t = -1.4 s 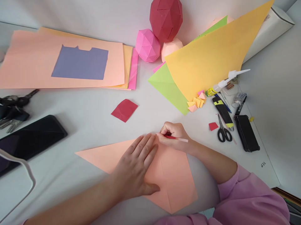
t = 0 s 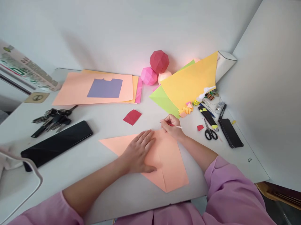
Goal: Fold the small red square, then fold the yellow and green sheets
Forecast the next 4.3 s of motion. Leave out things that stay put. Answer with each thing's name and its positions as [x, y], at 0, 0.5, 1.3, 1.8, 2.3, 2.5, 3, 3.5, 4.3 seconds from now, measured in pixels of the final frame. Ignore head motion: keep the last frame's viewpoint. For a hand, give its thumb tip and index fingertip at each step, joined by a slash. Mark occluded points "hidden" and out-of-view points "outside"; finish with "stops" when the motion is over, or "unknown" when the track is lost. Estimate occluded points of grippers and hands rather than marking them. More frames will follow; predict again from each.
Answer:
red and white pen: [171, 124] [172, 125] [170, 126] [183, 177] [178, 182] stops
pointed peach paper sheet: [159, 157] [155, 150] [154, 150] [151, 149] stops
left hand: [156, 169]/[155, 139] [151, 158]/[150, 137] [161, 173]/[154, 140] [160, 175]/[154, 140] stops
right hand: [161, 120]/[167, 124] [163, 123]/[165, 123] [161, 124]/[162, 124] [168, 179]/[175, 178] [165, 178]/[172, 183] [165, 178]/[171, 182] [165, 180]/[172, 182] stops

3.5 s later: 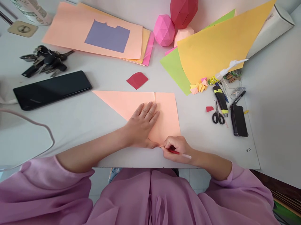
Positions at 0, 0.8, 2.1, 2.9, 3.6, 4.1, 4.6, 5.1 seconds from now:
red and white pen: [176, 153] [176, 152] [190, 123] [182, 136] [181, 140] [186, 135] [179, 132] [180, 130]
small red paper square: [137, 81] [137, 81] [144, 78] [142, 86] [135, 86] [169, 114] [169, 119] [169, 122]
pointed peach paper sheet: [156, 117] [156, 117] [156, 117] [151, 121] [148, 136] [154, 133] [139, 127] [139, 127]
left hand: [159, 145]/[159, 112] [159, 145]/[159, 112] [143, 94]/[145, 90] [135, 93]/[139, 97] [133, 88]/[132, 90] [164, 140]/[168, 119] [166, 145]/[173, 125] [166, 151]/[170, 126]
right hand: [164, 149]/[170, 152] [164, 150]/[171, 152] [183, 116]/[178, 121] [171, 131]/[167, 133] [172, 136]/[169, 139] [177, 129]/[173, 130] [174, 125]/[167, 123] [174, 122]/[167, 119]

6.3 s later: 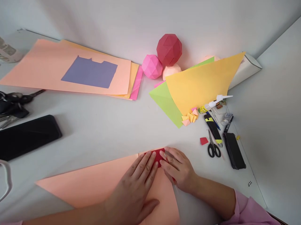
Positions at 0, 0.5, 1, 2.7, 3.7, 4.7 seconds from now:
red and white pen: [170, 170] [170, 170] [170, 170] hidden [179, 162] [179, 160]

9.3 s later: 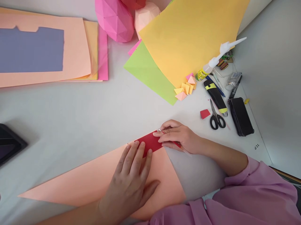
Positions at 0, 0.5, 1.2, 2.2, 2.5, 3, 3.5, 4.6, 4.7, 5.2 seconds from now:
red and white pen: [176, 143] [177, 143] [176, 142] [153, 138] [152, 138] [152, 138] [152, 138] [152, 131] [153, 122] [181, 99]
small red paper square: [149, 143] [149, 143] [150, 143] [153, 144] [154, 144] [153, 144] [153, 145] [154, 142] [153, 141] [146, 125]
left hand: [158, 176]/[152, 152] [158, 176]/[151, 152] [158, 176]/[149, 154] [161, 174]/[150, 149] [161, 174]/[151, 150] [160, 174]/[151, 150] [160, 175]/[151, 150] [160, 175]/[151, 149] [160, 175]/[151, 150] [152, 153]/[144, 134]
right hand: [163, 144]/[159, 144] [163, 144]/[159, 144] [163, 142]/[159, 143] [133, 141]/[141, 141] [134, 140]/[142, 142] [134, 141]/[142, 143] [134, 142]/[142, 143] [132, 133]/[143, 133] [134, 123]/[147, 124] [163, 88]/[169, 92]

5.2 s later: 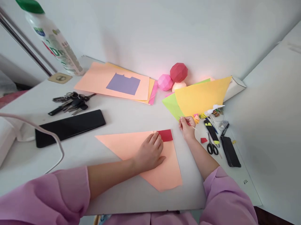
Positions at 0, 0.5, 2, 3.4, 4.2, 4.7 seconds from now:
red and white pen: [189, 125] [177, 149] [184, 159] [188, 158] [187, 157] [187, 156]
small red paper square: [165, 136] [164, 138] [168, 156] stops
left hand: [165, 156]/[162, 141] [159, 139]/[159, 140] [165, 156]/[162, 147] [165, 162]/[168, 154] stops
right hand: [181, 117]/[182, 120] [169, 145]/[166, 142] [175, 158]/[171, 155] [177, 163]/[175, 153] [176, 163]/[177, 151] [176, 162]/[177, 150]

